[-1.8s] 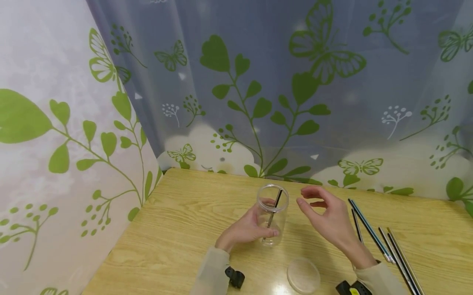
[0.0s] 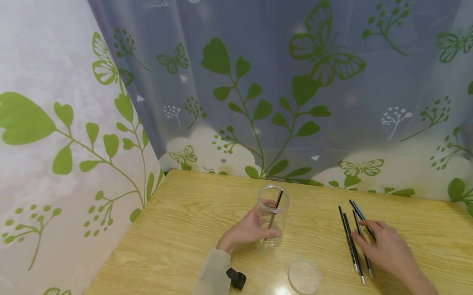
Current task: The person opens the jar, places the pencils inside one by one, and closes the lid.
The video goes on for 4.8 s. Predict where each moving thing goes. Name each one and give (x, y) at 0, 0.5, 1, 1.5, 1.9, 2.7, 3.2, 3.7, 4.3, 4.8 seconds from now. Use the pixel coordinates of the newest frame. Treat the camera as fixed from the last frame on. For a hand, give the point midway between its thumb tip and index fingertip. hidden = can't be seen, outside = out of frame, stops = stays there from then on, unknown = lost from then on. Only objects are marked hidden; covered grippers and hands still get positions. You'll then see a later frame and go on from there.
dark blue striped pencil: (363, 243) (363, 243) (364, 242) (367, 234) (364, 223) (354, 211) (356, 208) (355, 203) (353, 194) (338, 184)
right hand: (348, 223) (353, 235) (354, 238) (359, 230) (357, 221) (349, 208) (350, 196) (354, 190) (353, 182) (337, 172)

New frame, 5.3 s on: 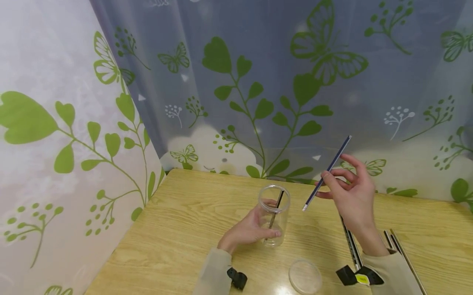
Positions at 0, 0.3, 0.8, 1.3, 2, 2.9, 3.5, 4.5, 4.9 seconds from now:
dark blue striped pencil: (327, 173) (324, 167) (313, 168) (298, 179) (286, 195) (281, 196) (278, 206) (275, 213) (278, 214)
right hand: (326, 163) (323, 160) (313, 162) (296, 172) (287, 181) (288, 170) (284, 177) (280, 186) (282, 185)

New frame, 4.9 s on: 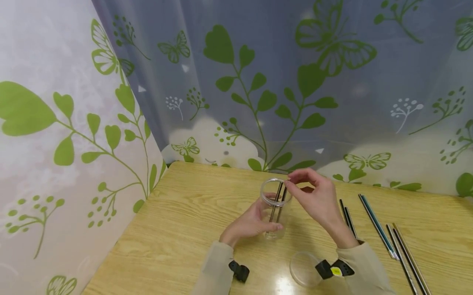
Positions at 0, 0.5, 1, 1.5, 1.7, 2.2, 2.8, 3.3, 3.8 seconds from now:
right hand: (285, 179) (280, 186) (279, 187) (292, 182) (301, 185) (318, 191) (336, 201) (344, 211) (346, 220)

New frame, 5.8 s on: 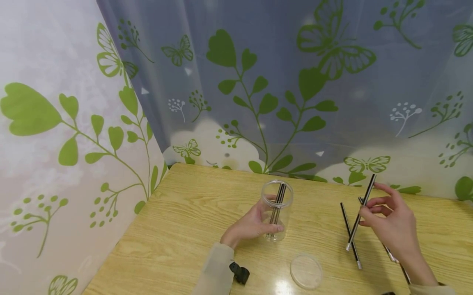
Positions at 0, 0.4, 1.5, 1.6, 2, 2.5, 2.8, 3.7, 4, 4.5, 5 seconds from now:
black striped pencil: (361, 212) (360, 201) (356, 172) (353, 170) (341, 166) (332, 162) (325, 160) (292, 183) (288, 190) (285, 197) (281, 205)
right hand: (360, 193) (361, 183) (361, 160) (358, 159) (350, 153) (344, 146) (335, 145) (296, 163) (292, 166) (290, 172) (288, 178)

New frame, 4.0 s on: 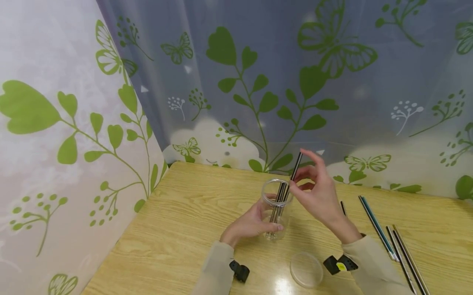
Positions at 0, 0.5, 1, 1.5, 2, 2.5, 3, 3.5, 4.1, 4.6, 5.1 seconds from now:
black striped pencil: (288, 189) (285, 196) (281, 204) (280, 208) (284, 207) stops
right hand: (293, 165) (290, 171) (288, 177) (285, 180) (286, 181) (282, 185) (283, 184) (299, 185) (324, 198) (335, 205) (339, 209)

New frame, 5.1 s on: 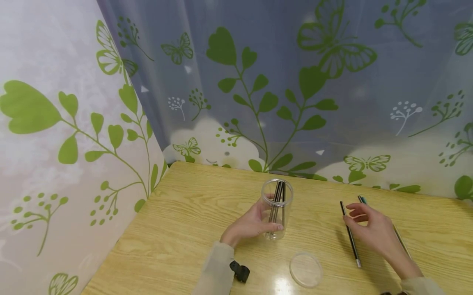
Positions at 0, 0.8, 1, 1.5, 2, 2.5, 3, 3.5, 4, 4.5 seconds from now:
black striped pencil: (350, 234) (350, 233) (350, 234) (350, 234) (348, 225) (337, 211) (316, 209) (308, 202) (309, 202) (312, 174)
right hand: (339, 209) (337, 211) (337, 211) (337, 210) (334, 200) (324, 188) (299, 188) (290, 184) (291, 188) (304, 163)

